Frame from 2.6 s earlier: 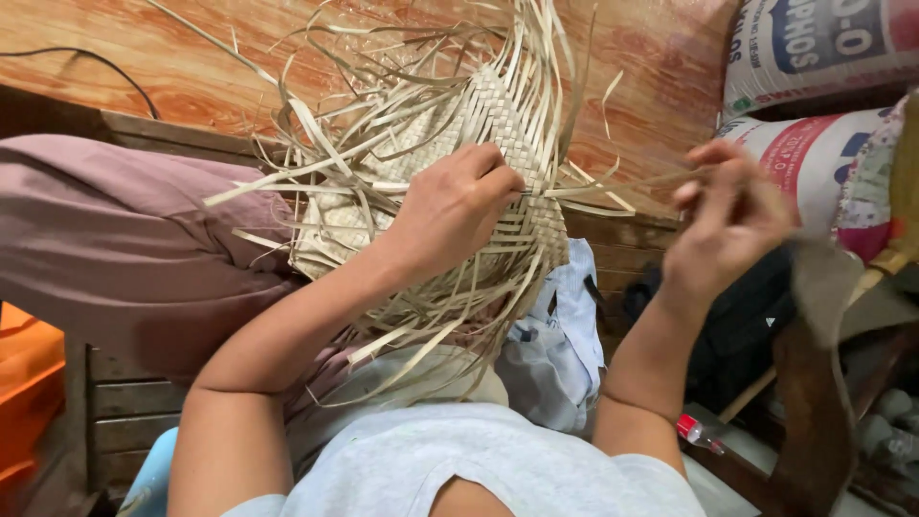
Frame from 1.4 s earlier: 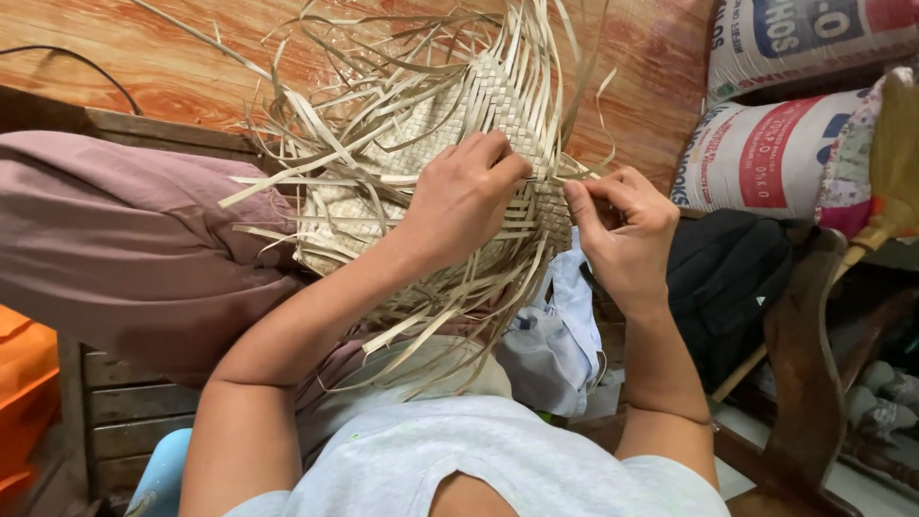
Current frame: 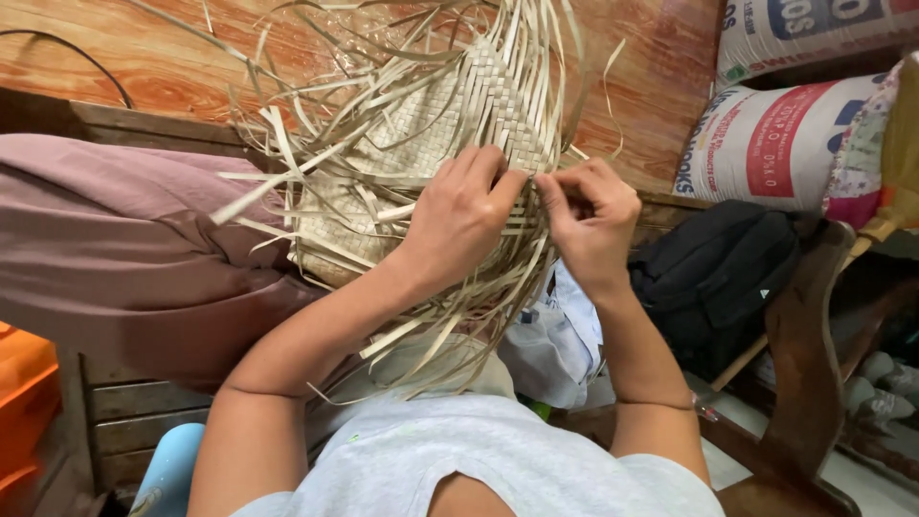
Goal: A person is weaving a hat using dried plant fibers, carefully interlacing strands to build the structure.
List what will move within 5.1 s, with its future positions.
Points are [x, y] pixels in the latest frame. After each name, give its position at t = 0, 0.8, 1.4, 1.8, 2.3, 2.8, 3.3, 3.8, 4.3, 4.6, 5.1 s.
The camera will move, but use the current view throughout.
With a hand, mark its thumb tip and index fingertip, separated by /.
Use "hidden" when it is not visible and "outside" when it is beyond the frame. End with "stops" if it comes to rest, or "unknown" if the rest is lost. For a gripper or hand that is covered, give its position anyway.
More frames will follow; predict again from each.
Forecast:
partly woven straw hat: [427, 187] [444, 194] [455, 196] [462, 202] [461, 209] [460, 210] [460, 212] [457, 213] [454, 186] [456, 186] [461, 190]
thin metal weaving tool: [528, 174] [539, 144] [548, 121] [559, 134] [562, 145] [555, 153] hidden hidden hidden hidden hidden
left hand: [492, 174]/[516, 178] [500, 146]/[495, 142] [523, 163]/[535, 151] [526, 173]/[556, 154] [521, 167]/[559, 162] [529, 181]/[556, 163] [537, 176]/[596, 139] [548, 182]/[582, 110] [526, 193]/[509, 192] [493, 203]/[485, 199] [278, 153]/[265, 165]
right hand: [540, 172]/[545, 185] [536, 171]/[539, 171] [545, 191]/[555, 186] [559, 211]/[571, 203] [564, 212]/[570, 201] [556, 212]/[564, 212] [546, 196]/[557, 201] [559, 198]/[560, 196] [545, 185]/[549, 182] [535, 200]/[549, 181] [539, 205]/[552, 188]

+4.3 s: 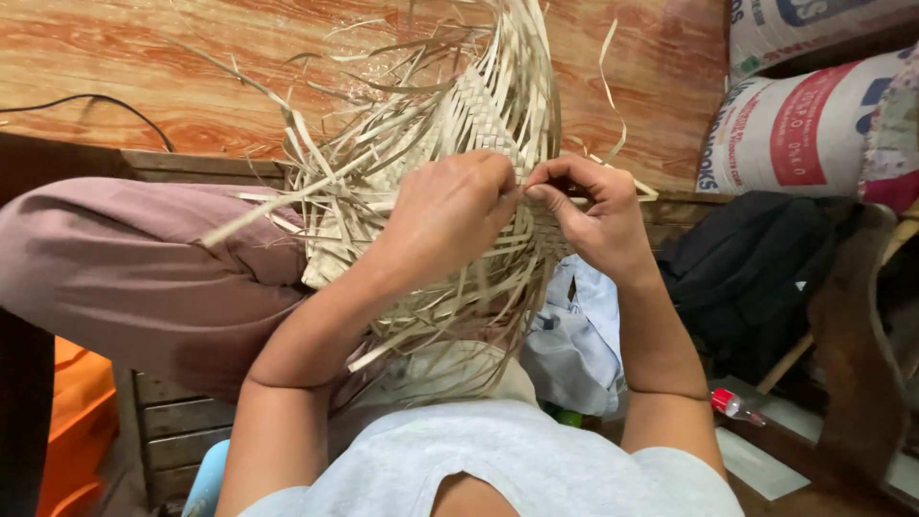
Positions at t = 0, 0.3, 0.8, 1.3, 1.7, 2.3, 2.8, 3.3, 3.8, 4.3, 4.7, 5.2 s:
partly woven straw hat: [438, 201] [441, 201] [446, 204] [432, 206] [435, 206] [422, 187] [400, 165] [424, 188] [427, 182] [436, 192] [441, 183] [436, 177]
left hand: [509, 201]/[493, 202] [479, 214]/[470, 210] [270, 184]/[258, 196] [257, 192]/[232, 203] [238, 177]/[209, 189] [190, 166]/[159, 170] [356, 206]/[332, 201] [449, 281]/[432, 250] [22, 285]/[132, 257] [211, 297]/[213, 233] [460, 217]/[491, 190] [456, 220]/[490, 181]
right hand: [527, 193]/[531, 189] [518, 208]/[530, 188] [525, 213]/[534, 195] [517, 214]/[525, 199] [524, 217]/[530, 196] [509, 206]/[513, 185] [455, 153]/[448, 131] [495, 171]/[521, 182] [537, 158]/[536, 189] [555, 159]/[535, 185] [531, 184]/[534, 158] [535, 192]/[508, 172]

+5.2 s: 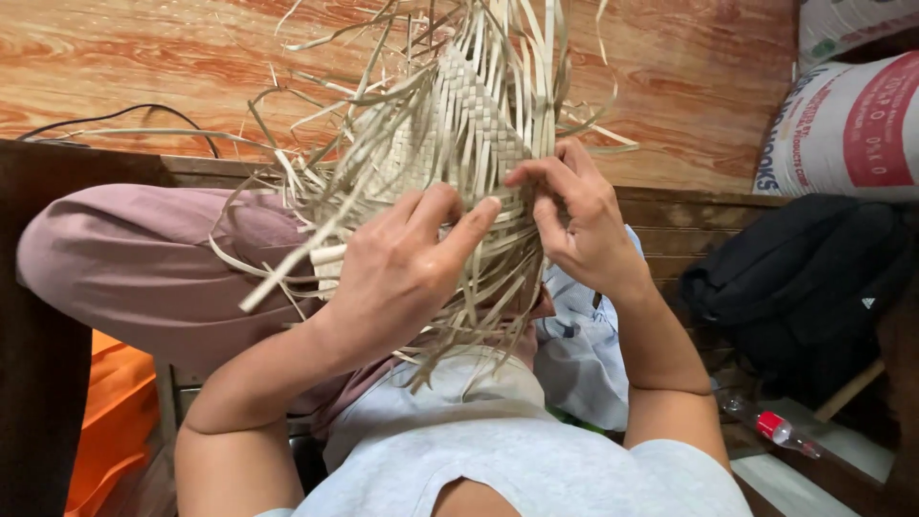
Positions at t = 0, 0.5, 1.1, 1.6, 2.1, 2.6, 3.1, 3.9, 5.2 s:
thin metal weaving tool: hidden hidden [498, 205] [506, 191] [526, 175] [535, 174] [535, 186] hidden [541, 184]
left hand: [456, 231]/[490, 192] [451, 223]/[469, 194] [465, 201]/[478, 205] [485, 193]/[479, 191] [499, 166]/[501, 167] [506, 167]/[516, 172] [504, 176]/[517, 186] [498, 182]/[526, 191] [482, 188]/[523, 185]
right hand: [543, 202]/[514, 181] [523, 216]/[538, 208] [533, 209]/[558, 202] [531, 195]/[548, 201] [855, 164]/[769, 108] [567, 185]/[572, 175] [564, 192]/[568, 191] [562, 189]/[566, 194] [547, 183]/[549, 188]

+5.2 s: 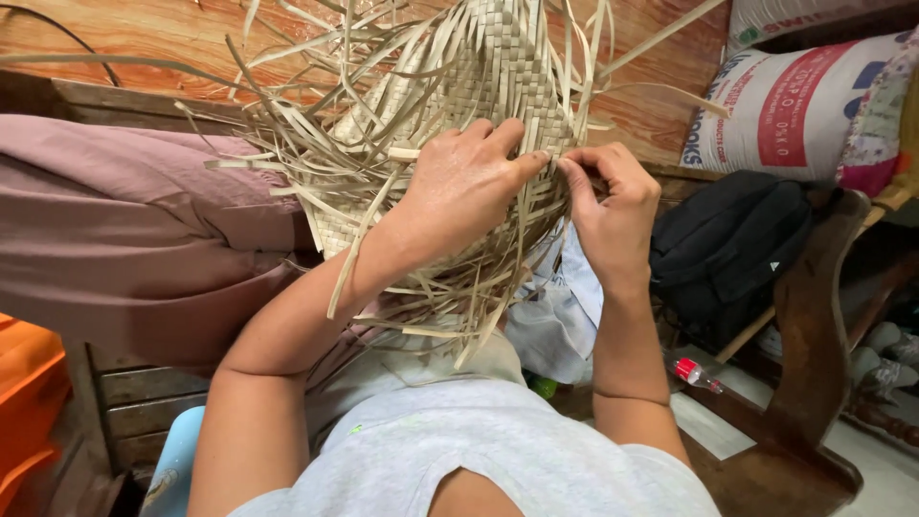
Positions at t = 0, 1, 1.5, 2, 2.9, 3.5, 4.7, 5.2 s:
partly woven straw hat: [442, 146] [458, 151] [468, 150] [466, 163] [438, 155] [445, 151] [459, 160] [464, 157]
thin metal weaving tool: [553, 158] [575, 81] [567, 85] [545, 89] [492, 148] [289, 150] [540, 180] [555, 156]
left hand: [490, 158]/[533, 158] [534, 102]/[545, 98] [539, 110]/[541, 112] [539, 141]/[550, 98] [506, 161]/[488, 164] [300, 146]/[296, 143] [505, 179]/[522, 159] [497, 178]/[535, 143]
right hand: [561, 157]/[562, 162] [569, 149]/[574, 129] [554, 163]/[568, 145] [617, 186]/[656, 128] [528, 188]/[530, 168] [532, 172]/[541, 157] [543, 181]/[540, 177] [558, 175]/[560, 177]

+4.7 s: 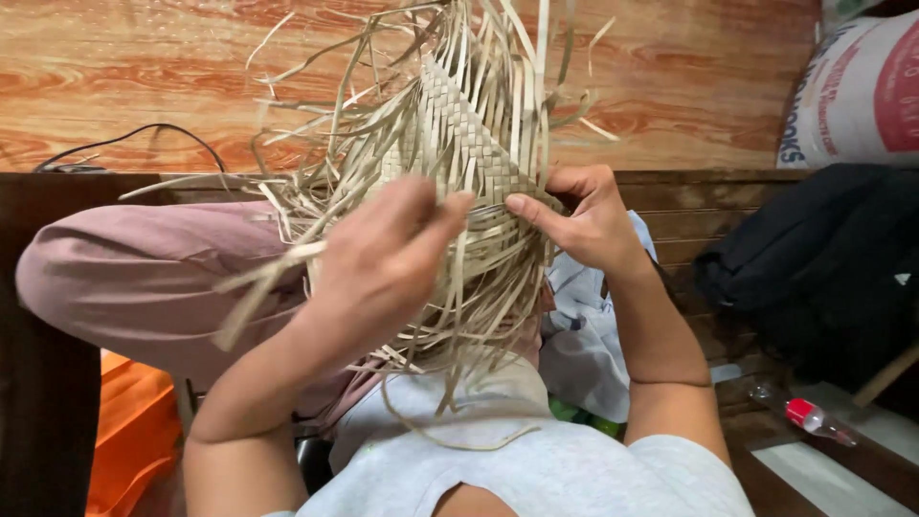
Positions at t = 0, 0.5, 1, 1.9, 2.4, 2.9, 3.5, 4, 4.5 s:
thin metal weaving tool: [482, 211] [506, 185] [508, 189] [530, 184] stops
left hand: [448, 215]/[464, 194] [455, 212]/[484, 177] [470, 185]/[489, 198] [494, 187]/[492, 190] [491, 176]/[491, 181] [484, 186]/[490, 180] [492, 180]/[509, 178] [478, 178]/[519, 173] [494, 182]/[514, 174]
right hand: [516, 207]/[515, 204] [530, 200]/[533, 201] [524, 200]/[540, 216] [518, 201]/[524, 203] [574, 101]/[591, 90] outside [579, 178]/[580, 154] [612, 195]/[598, 191] [853, 195]/[880, 203]

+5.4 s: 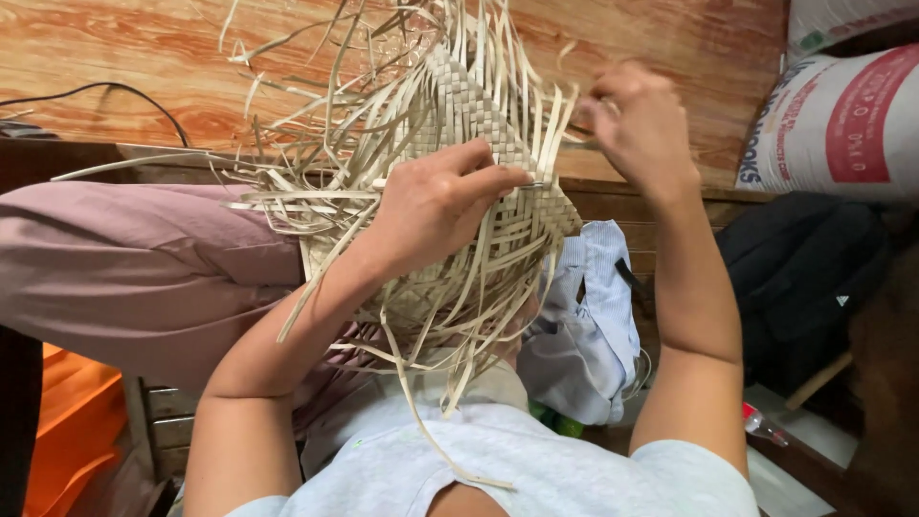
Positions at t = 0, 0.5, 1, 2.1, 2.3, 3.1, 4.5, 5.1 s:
partly woven straw hat: [434, 194] [436, 195] [434, 196] [433, 195] [434, 199] [424, 197] [425, 191] [426, 211]
thin metal weaving tool: [533, 185] [536, 186] [535, 188] [424, 214] [416, 245] [182, 234] hidden [417, 269]
left hand: [503, 183]/[525, 177] [498, 185]/[527, 179] [489, 180]/[530, 178] [427, 226]/[413, 221] [394, 249]/[377, 241] [172, 264]/[141, 265] [60, 250]/[50, 249] [363, 197]/[378, 193]
right hand: [590, 101]/[589, 106] [584, 190]/[592, 192] [580, 199]/[588, 202] [598, 176]/[603, 169] [554, 185]/[588, 94] [540, 200]/[545, 178] [535, 184]/[533, 162] [693, 154]/[722, 131]

